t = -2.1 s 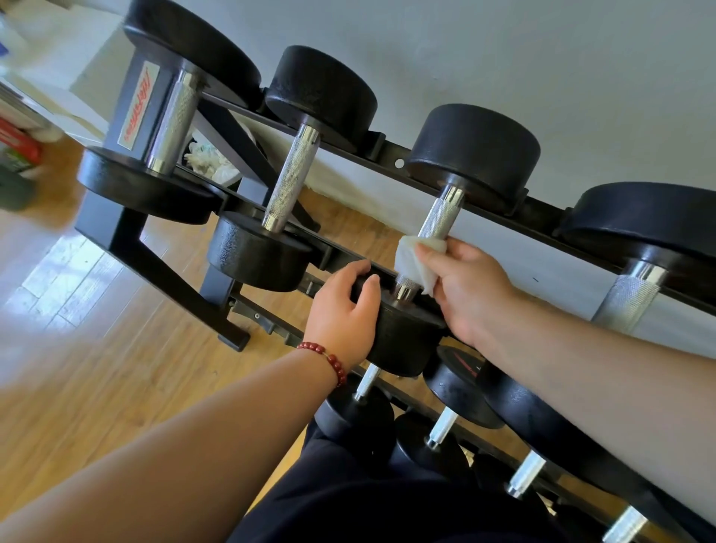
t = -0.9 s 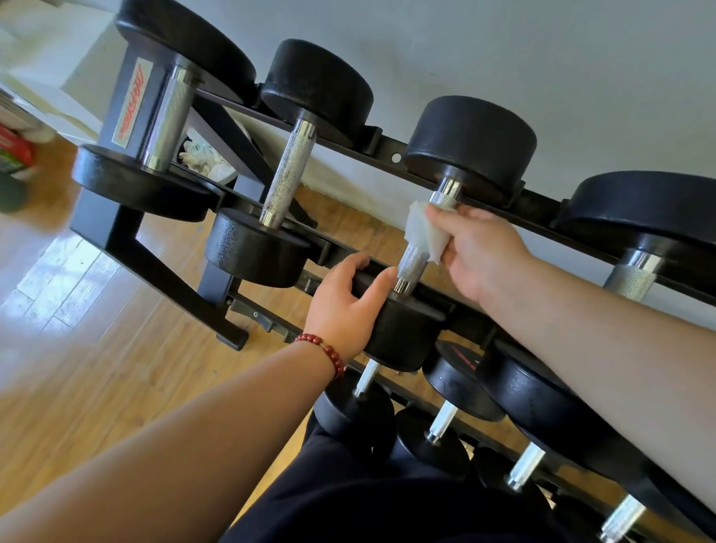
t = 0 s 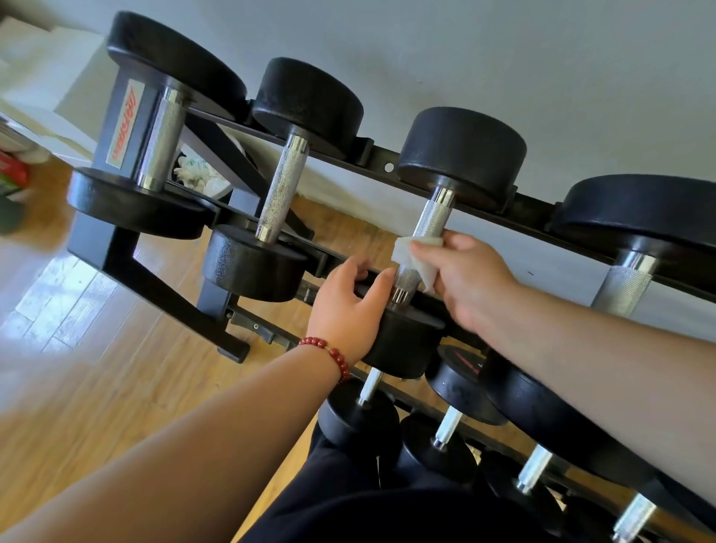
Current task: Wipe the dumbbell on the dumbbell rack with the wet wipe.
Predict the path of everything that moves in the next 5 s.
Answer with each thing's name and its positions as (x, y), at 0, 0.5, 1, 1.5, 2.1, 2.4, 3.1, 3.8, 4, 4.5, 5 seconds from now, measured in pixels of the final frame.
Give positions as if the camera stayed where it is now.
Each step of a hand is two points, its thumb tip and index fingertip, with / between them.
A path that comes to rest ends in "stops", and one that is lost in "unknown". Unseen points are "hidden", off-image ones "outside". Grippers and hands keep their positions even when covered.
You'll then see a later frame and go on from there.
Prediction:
white wet wipe: (415, 260) (409, 272) (406, 288) (400, 279) (403, 278) (402, 273) (422, 234) (420, 254) (429, 219) (417, 236) (428, 213)
left hand: (386, 266)/(370, 252) (380, 263)/(373, 255) (379, 264)/(374, 257) (372, 260)/(376, 255) (413, 259)/(407, 278) (418, 257)/(418, 261) (450, 227)/(435, 238) (456, 250)/(436, 253) (463, 226)/(446, 239) (456, 231)/(442, 240) (461, 212)/(451, 212)
right hand: (405, 244)/(408, 233) (397, 265)/(399, 257) (379, 277)/(396, 271) (399, 272)/(401, 256) (406, 273)/(425, 264) (407, 271)/(431, 261) (434, 281)/(423, 282) (434, 287)/(425, 284) (435, 287)/(425, 285) (433, 281)/(426, 284) (386, 296)/(423, 278)

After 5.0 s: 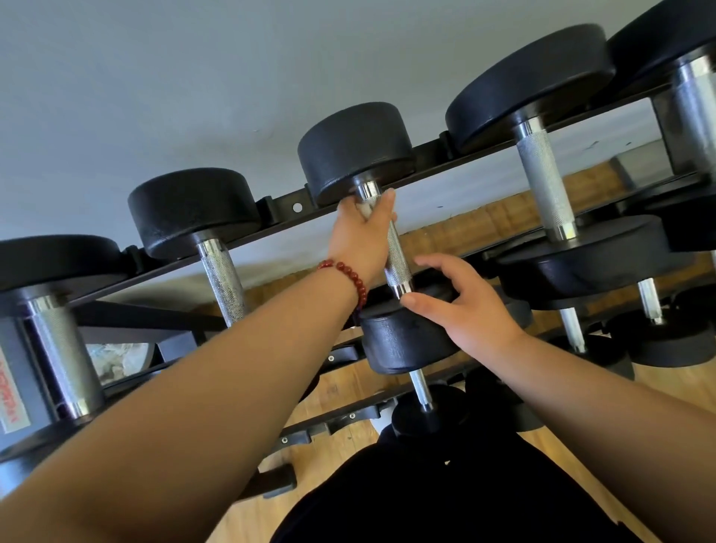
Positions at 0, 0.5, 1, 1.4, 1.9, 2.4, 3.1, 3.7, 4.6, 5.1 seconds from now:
white wet wipe: (367, 209) (370, 210) (381, 230) (386, 248) (391, 259) (395, 285) (396, 287) (396, 281) (394, 280) (386, 286)
left hand: (393, 187)/(381, 195) (385, 183)/(384, 201) (400, 205)/(399, 224) (408, 224)/(404, 245) (418, 232)/(399, 246) (416, 250)/(412, 270) (411, 268)/(410, 283) (429, 275)/(401, 276) (430, 276)/(416, 275) (421, 277)/(400, 286)
right hand: (398, 294)/(412, 257) (400, 294)/(413, 262) (401, 292)/(412, 262) (401, 294)/(411, 265) (402, 293)/(413, 262) (407, 293)/(417, 256) (412, 292)/(422, 255) stops

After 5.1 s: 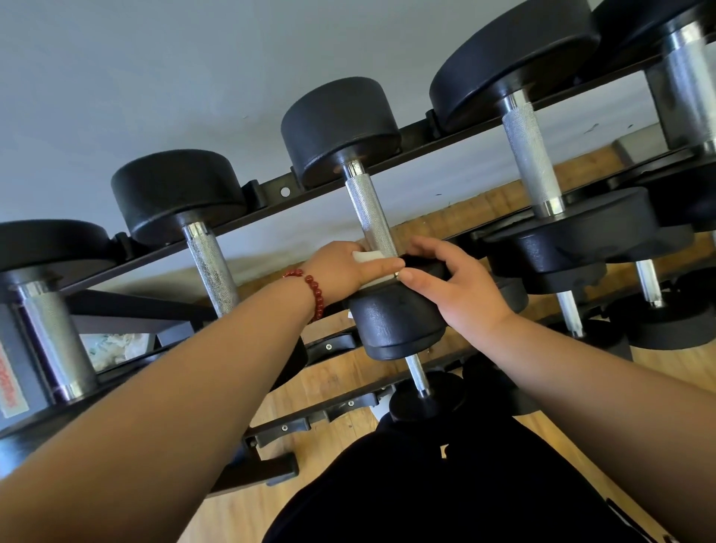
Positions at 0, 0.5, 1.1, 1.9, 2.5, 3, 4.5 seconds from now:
white wet wipe: (371, 266) (377, 263) (367, 265) (354, 145) (326, 146) (324, 151) (329, 128)
left hand: (407, 257)/(386, 266) (411, 251)/(386, 256) (353, 230)/(361, 241) (340, 231)/(352, 228) (337, 231)/(351, 232) (335, 231)/(349, 232) (339, 237)/(354, 232)
right hand: (397, 271)/(404, 237) (397, 273)/(406, 237) (387, 253)/(388, 207) (357, 120)/(354, 116) (349, 147)/(315, 103) (335, 144)/(306, 106) (328, 121)/(316, 70)

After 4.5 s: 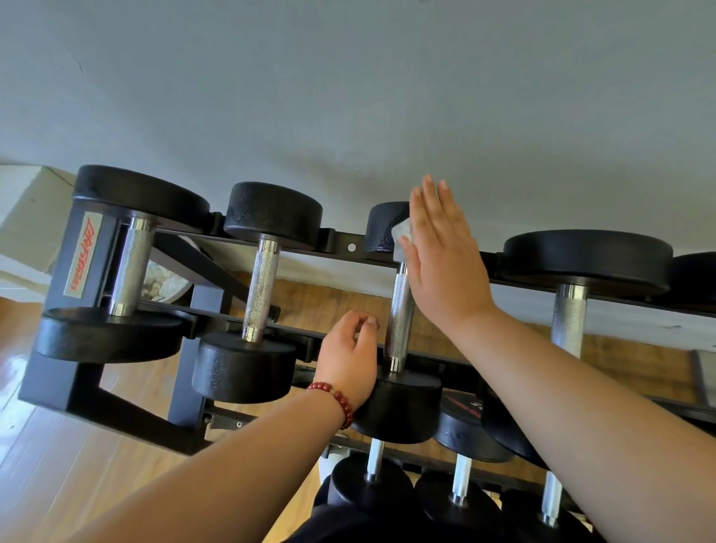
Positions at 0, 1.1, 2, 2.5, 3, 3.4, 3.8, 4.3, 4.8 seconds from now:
white wet wipe: (404, 237) (416, 226) (370, 250) (391, 225) (387, 229) (394, 237) (405, 275) (398, 419) (392, 399)
left hand: (366, 317)/(381, 319) (366, 315)/(378, 316) (366, 316)/(381, 319) (367, 314)/(381, 319) (367, 316)/(382, 319) (368, 316)/(380, 319) (367, 317)/(382, 319) (360, 389)/(378, 357) (361, 399)/(378, 356)
right hand: (405, 235)/(419, 192) (416, 211)/(422, 175) (363, 248)/(358, 231) (390, 251)/(372, 226) (380, 250)/(375, 227) (404, 247)/(376, 225) (419, 287)/(391, 259) (405, 440)/(387, 392) (397, 450)/(392, 385)

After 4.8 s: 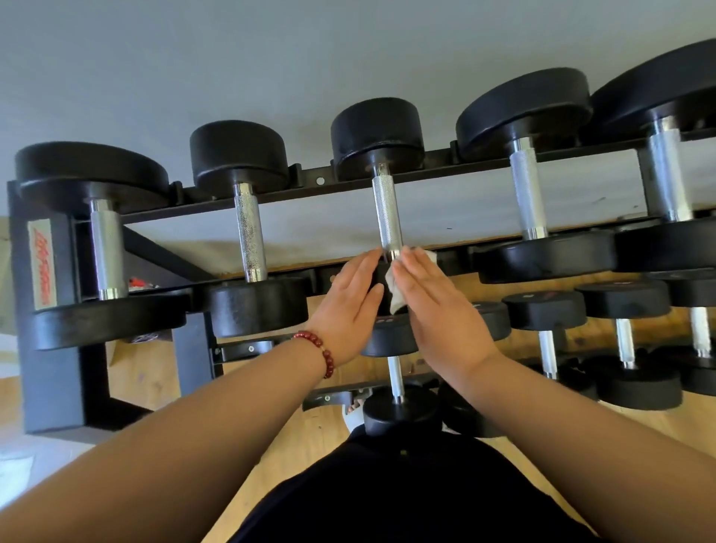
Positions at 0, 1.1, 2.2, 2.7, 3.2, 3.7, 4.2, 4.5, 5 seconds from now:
white wet wipe: (403, 280) (432, 267) (396, 285) (391, 290) (403, 307) (397, 287) (410, 297) (453, 311) (537, 275)
left hand: (378, 282)/(380, 245) (386, 284)/(381, 245) (358, 295)/(358, 259) (344, 290)/(358, 263) (344, 290)/(359, 264) (349, 290)/(360, 263) (365, 291)/(358, 259) (414, 298)/(404, 263) (497, 268)/(474, 240)
right hand: (420, 322)/(400, 264) (434, 282)/(436, 240) (420, 319)/(378, 279) (402, 310)/(372, 290) (415, 330)/(378, 305) (409, 310)/(387, 270) (427, 333)/(400, 279) (481, 327)/(452, 287) (558, 278)/(527, 245)

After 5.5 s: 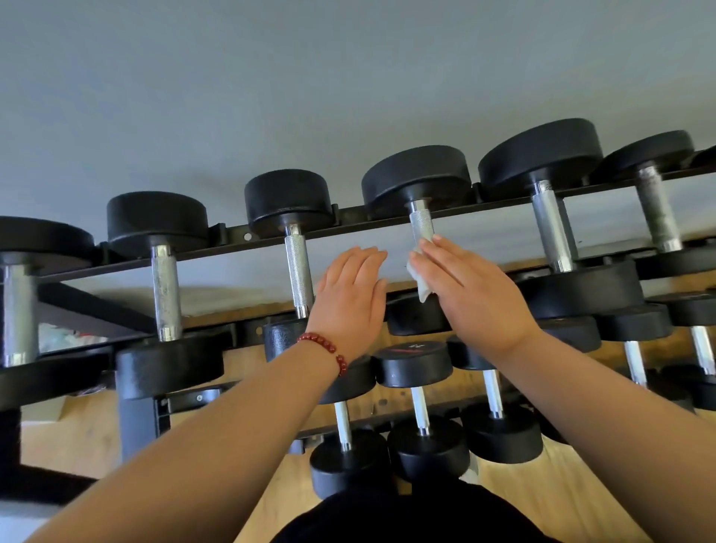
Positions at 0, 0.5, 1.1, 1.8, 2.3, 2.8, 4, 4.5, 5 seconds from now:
white wet wipe: (422, 275) (434, 239) (423, 232) (429, 238) (425, 217) (433, 250) (429, 252) (433, 266) (426, 245)
left hand: (379, 280)/(379, 255) (411, 268)/(395, 251) (407, 265)/(399, 250) (422, 251)/(412, 235) (415, 249)/(407, 240) (404, 256)/(391, 256) (405, 270)/(407, 259) stops
right hand: (438, 290)/(420, 254) (452, 250)/(427, 227) (436, 259)/(412, 254) (442, 240)/(411, 228) (439, 246)/(408, 231) (447, 254)/(415, 246) (442, 246)/(409, 242) (456, 277)/(429, 287) (429, 251)/(417, 244)

